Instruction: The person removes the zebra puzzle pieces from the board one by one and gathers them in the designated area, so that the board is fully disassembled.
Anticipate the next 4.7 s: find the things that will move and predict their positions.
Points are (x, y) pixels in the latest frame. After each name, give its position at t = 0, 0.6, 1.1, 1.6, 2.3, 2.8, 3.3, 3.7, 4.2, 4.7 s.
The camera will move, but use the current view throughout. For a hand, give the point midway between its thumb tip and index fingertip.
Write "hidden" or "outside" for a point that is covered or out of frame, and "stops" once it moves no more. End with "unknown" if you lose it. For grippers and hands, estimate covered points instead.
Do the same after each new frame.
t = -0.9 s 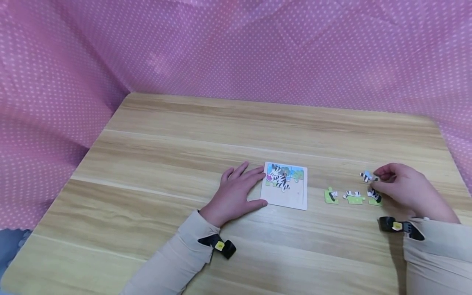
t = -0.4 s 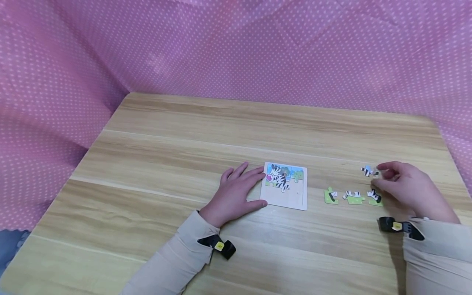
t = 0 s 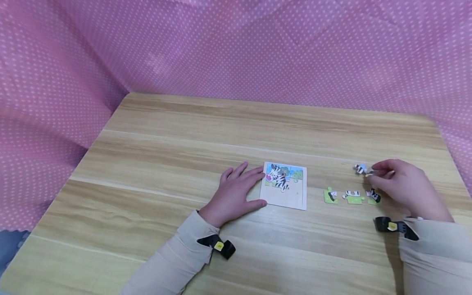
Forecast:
zebra rump and tail puzzle piece: (362, 170) (319, 173) (297, 181) stops
green front hoof corner puzzle piece: (330, 196) (330, 196) hidden hidden hidden (332, 196) (325, 193) (302, 188) (279, 191) (273, 190)
right hand: (364, 175) (322, 177) (298, 185) (289, 185) (299, 182) (329, 194) (324, 196) (301, 191) (279, 193) (272, 193)

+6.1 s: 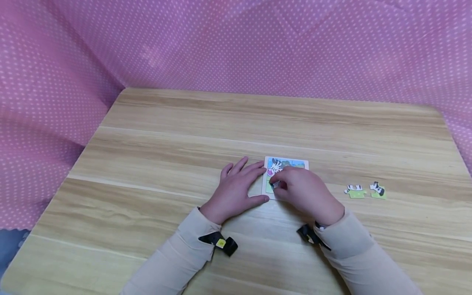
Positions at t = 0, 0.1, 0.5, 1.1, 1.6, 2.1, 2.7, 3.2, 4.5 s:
zebra belly and grass puzzle piece: (356, 191) (356, 191) (356, 191) (355, 191) (354, 191) (345, 188) (303, 185) (282, 187) (281, 188)
right hand: (270, 187) (270, 187) (282, 187) (325, 189) (350, 193) (340, 191) (300, 188) (281, 190) (283, 188)

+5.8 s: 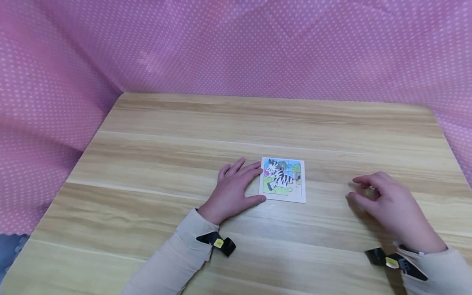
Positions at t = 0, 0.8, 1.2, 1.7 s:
zebra hind leg corner puzzle piece: hidden (373, 189) (346, 188) (312, 189)
right hand: (346, 188) (369, 192) (346, 191) (312, 191)

